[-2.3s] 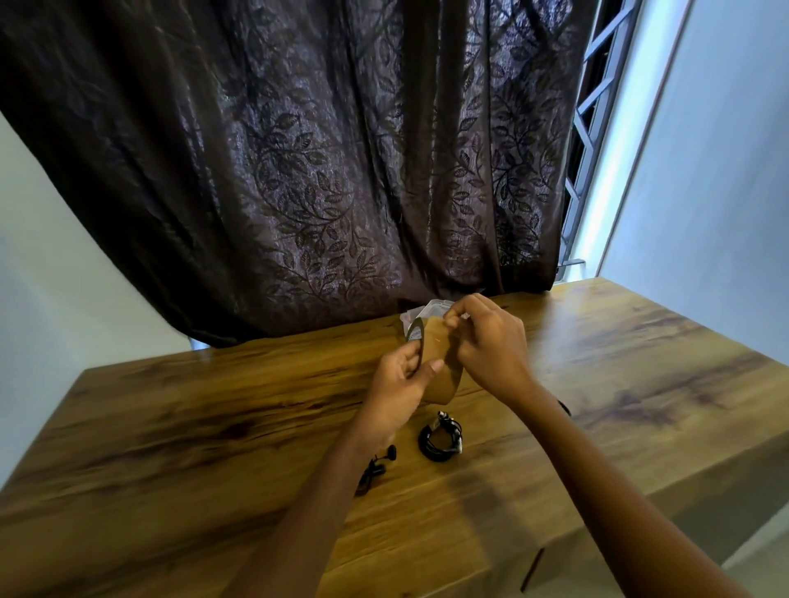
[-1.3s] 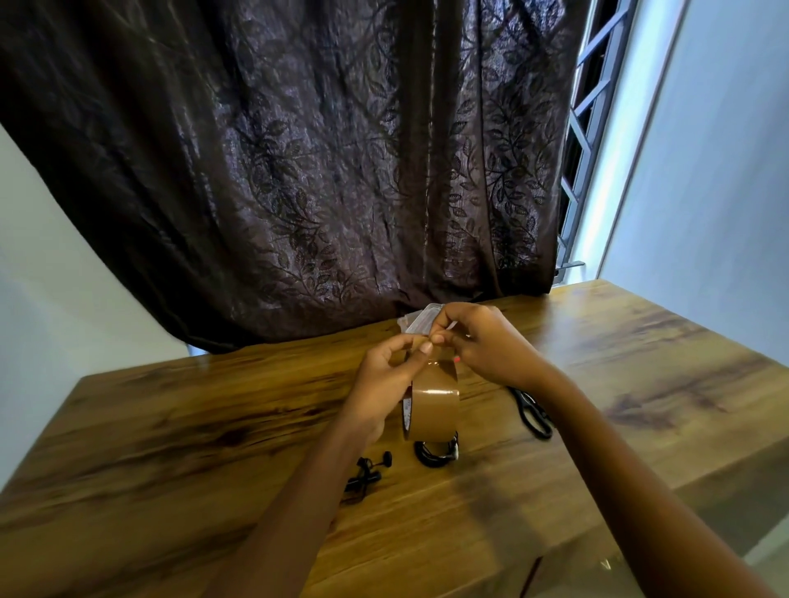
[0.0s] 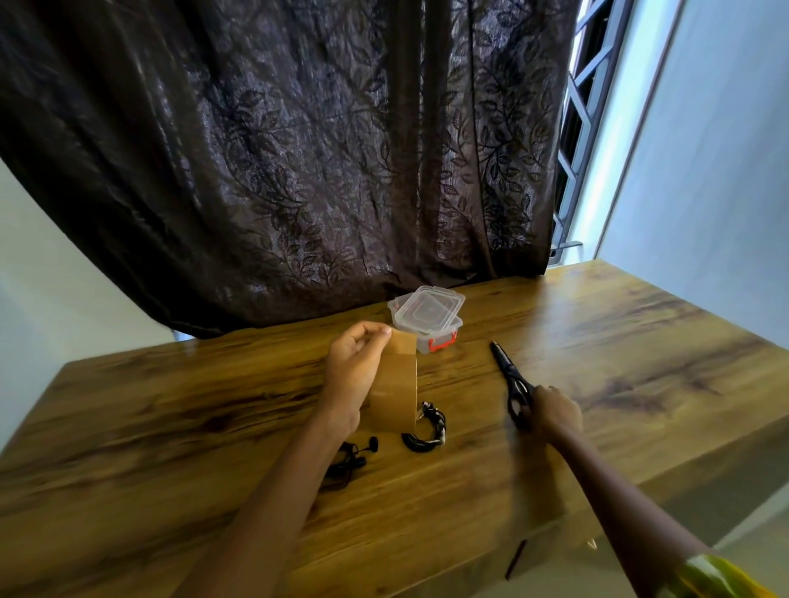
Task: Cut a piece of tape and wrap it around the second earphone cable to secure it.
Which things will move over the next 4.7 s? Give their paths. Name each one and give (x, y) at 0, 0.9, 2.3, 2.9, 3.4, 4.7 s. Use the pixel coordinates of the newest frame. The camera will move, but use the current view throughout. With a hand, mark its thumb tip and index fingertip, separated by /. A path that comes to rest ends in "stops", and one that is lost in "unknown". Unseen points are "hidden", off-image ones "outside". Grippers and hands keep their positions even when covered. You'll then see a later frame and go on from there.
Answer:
brown packing tape roll: (391, 392) (371, 367) (332, 373) (333, 373) (335, 379) (356, 369)
black scissors: (513, 381) (469, 344) (408, 338) (410, 332) (407, 336) (455, 330)
left hand: (386, 322)/(395, 330) (356, 294)/(367, 300) (328, 290)/(341, 291) (329, 293)/(341, 294) (333, 295)/(346, 299) (320, 295)/(332, 297)
right hand: (525, 405)/(536, 401) (469, 379)/(471, 345) (435, 380)/(426, 321) (440, 352)/(426, 312) (428, 370)/(423, 324) (450, 364)/(468, 338)

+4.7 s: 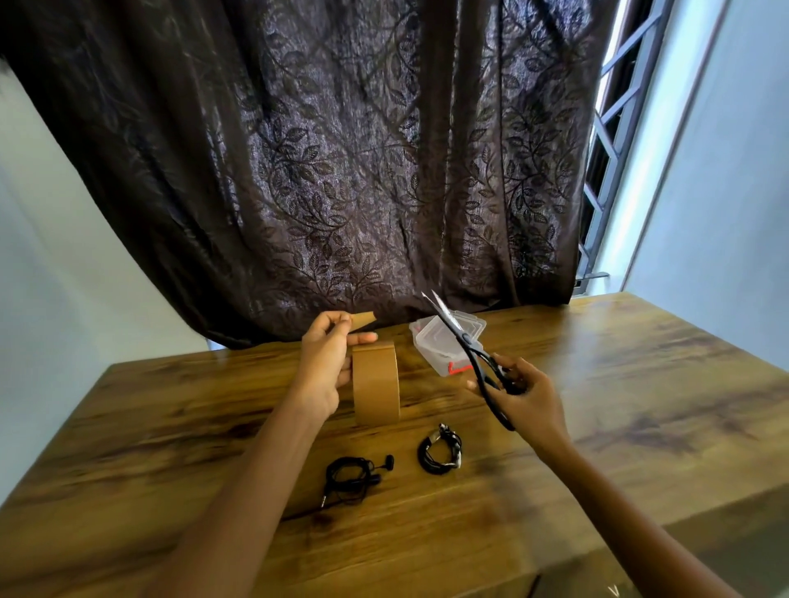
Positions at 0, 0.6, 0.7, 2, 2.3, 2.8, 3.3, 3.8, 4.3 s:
brown packing tape roll: (376, 383) (392, 400) (392, 401) (410, 387) (422, 389) (407, 390) stops
black scissors: (472, 351) (511, 417) (511, 420) (513, 427) stops
small strip of brown tape: (361, 321) (377, 340) (378, 343) (363, 369) (356, 385) (356, 388) (354, 390) (376, 412) (374, 442)
left hand: (347, 312)/(358, 314) (362, 331)/(373, 334) (364, 334)/(376, 336) (352, 362)/(361, 365) (343, 378)/(354, 376) (343, 379)/(354, 376) (344, 382)/(353, 377) (353, 438)/(340, 429) (346, 460)/(341, 462)
right hand: (467, 385)/(486, 361) (513, 436)/(524, 434) (514, 437)/(525, 437) (429, 402)/(422, 386) (437, 404)/(434, 382) (375, 373)/(366, 392) (359, 394)/(355, 395) (384, 413)/(383, 416) (384, 446)/(377, 451)

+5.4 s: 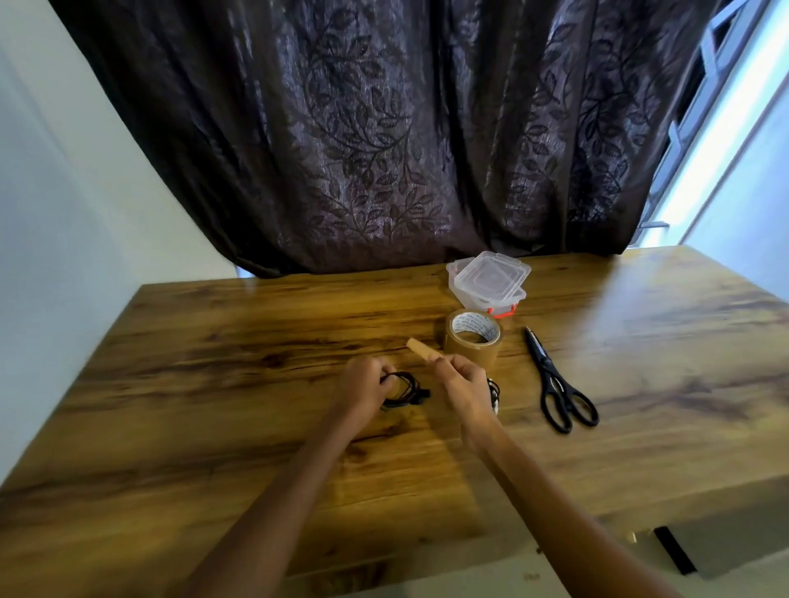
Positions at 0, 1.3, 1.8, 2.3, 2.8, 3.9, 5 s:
small strip of brown tape: (424, 351) (473, 195) (503, 236) (510, 243) (483, 189) (503, 205) (451, 212)
coiled black earphones: (401, 388) (446, 234) (452, 234) (422, 240) (435, 253) (453, 257) (444, 257)
left hand: (394, 369)/(393, 364) (447, 202)/(452, 205) (445, 197)/(447, 198) (421, 204)/(423, 203) (434, 216)/(433, 213) (453, 221)/(455, 217) (441, 217)/(447, 211)
right hand: (431, 355)/(426, 372) (485, 220)/(490, 223) (515, 252)/(500, 260) (516, 264)/(487, 259) (497, 203)/(445, 212) (512, 228)/(514, 233) (430, 262)/(443, 220)

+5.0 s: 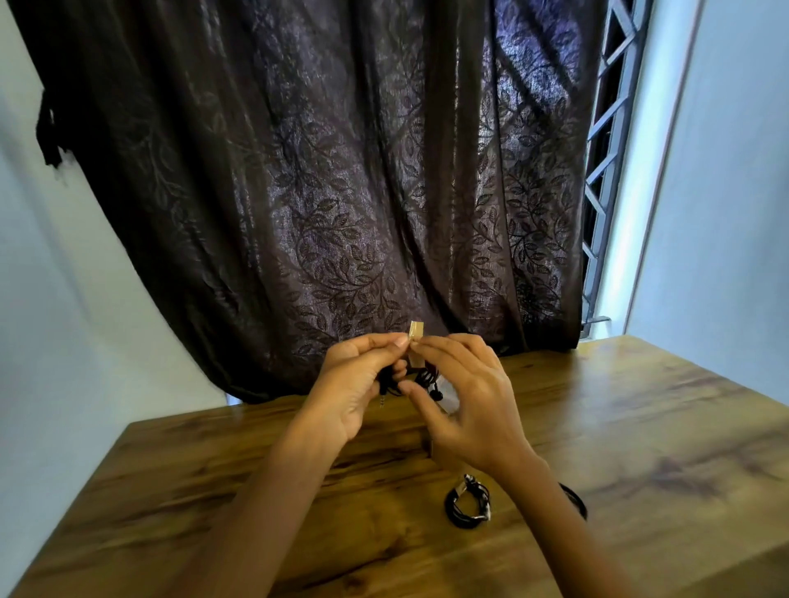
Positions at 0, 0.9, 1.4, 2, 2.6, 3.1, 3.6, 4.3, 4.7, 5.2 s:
small strip of brown tape: (415, 338) (423, 341) (424, 339) (425, 341) (419, 345) (413, 345) (426, 343) stops
left hand: (409, 342)/(413, 337) (418, 342)/(417, 342) (422, 344)/(418, 341) (426, 351)/(414, 348) (409, 354)/(404, 341) (404, 349)/(397, 335) (419, 348)/(403, 330) (415, 351)/(406, 337) (413, 351)/(409, 342) (415, 348)/(406, 336)
right hand: (404, 377)/(411, 344) (420, 351)/(436, 354) (436, 356)/(431, 336) (432, 355)/(433, 337) (423, 356)/(437, 333) (417, 357)/(428, 326) (441, 361)/(431, 339) (436, 356)/(426, 353) (430, 353)/(414, 349) (415, 368)/(417, 341)

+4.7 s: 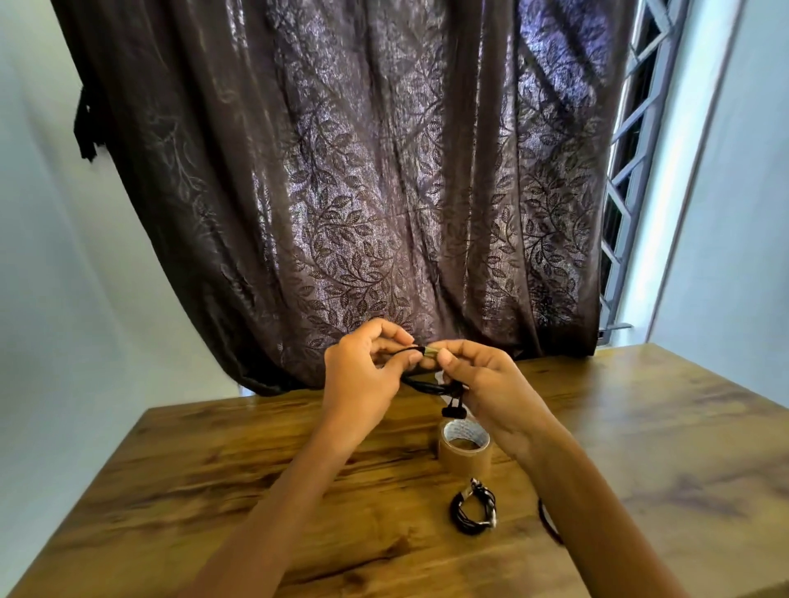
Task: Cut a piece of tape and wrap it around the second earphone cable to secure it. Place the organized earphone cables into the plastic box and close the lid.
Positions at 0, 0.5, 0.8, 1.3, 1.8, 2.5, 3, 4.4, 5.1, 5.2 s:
small strip of brown tape: (430, 353) (432, 350) (432, 353) (411, 392) (407, 488) (395, 502) stops
coiled black earphones: (430, 374) (432, 371) (432, 376) (412, 413) (410, 512) (401, 523) (398, 531) stops
clear plastic box with red latches: hidden hidden hidden (470, 395) (470, 395) (470, 395) (470, 395) (351, 433) (333, 446) (334, 442)
clear plastic lid: hidden hidden hidden (476, 380) (476, 380) (476, 380) (476, 380) (365, 422) (349, 444) (342, 440)
left hand: (419, 351)/(416, 343) (422, 349)/(413, 337) (421, 352)/(413, 341) (398, 393)/(398, 384) (398, 494)/(395, 490) (386, 502)/(383, 499) (407, 413)/(410, 413) (330, 437)/(341, 445) (310, 451)/(315, 474) (297, 446)/(305, 468)
right hand: (437, 354)/(421, 350) (421, 369)/(424, 342) (421, 359)/(425, 342) (421, 406)/(431, 403) (417, 487)/(423, 494) (420, 497)/(416, 495) (469, 398)/(471, 395) (381, 432)/(389, 437) (378, 446)/(380, 453) (388, 445)/(385, 453)

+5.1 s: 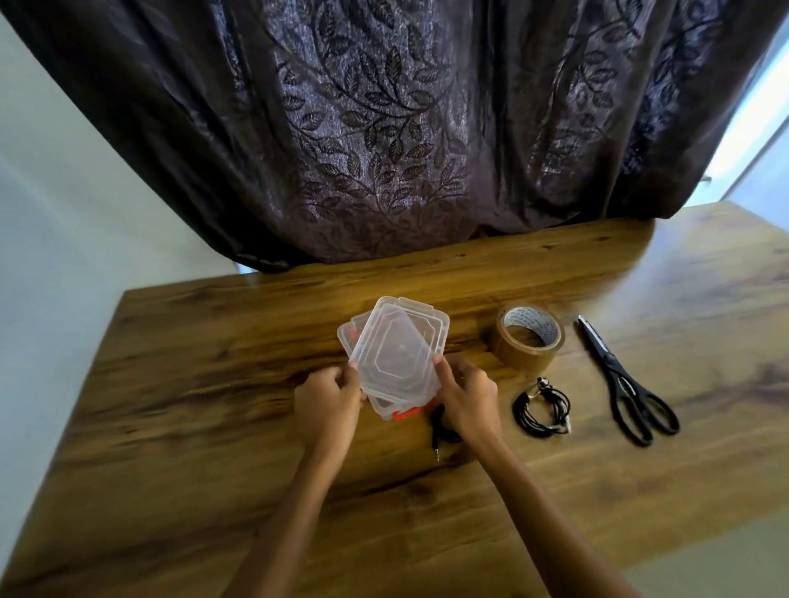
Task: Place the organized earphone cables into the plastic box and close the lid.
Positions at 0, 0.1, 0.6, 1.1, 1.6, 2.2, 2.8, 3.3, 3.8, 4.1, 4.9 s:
coiled black earphones: (443, 427) (443, 427) (443, 427) (450, 423) (430, 358) (394, 349) (385, 382) (391, 385) stops
coiled black earphones with silver ends: (541, 409) (541, 409) (541, 409) (541, 409) (541, 409) (541, 409) (541, 409) (541, 409) (536, 407) (540, 407) (450, 343)
clear plastic lid: (399, 350) (389, 345) (279, 373) (292, 384) stops
left hand: (350, 359)/(360, 386) (333, 354)/(347, 380) (238, 410)/(259, 420) (246, 422)/(253, 427) (369, 368)/(356, 357) (371, 374)/(356, 362) stops
right hand: (438, 354)/(435, 357) (451, 352)/(443, 358) (468, 404)/(464, 397) (458, 439)/(452, 430) (442, 358)/(437, 350) (401, 336)/(396, 327) (396, 374)/(387, 370) (400, 371)/(392, 368) (522, 413)/(528, 404) (532, 432)/(535, 421) (452, 358)/(450, 353)

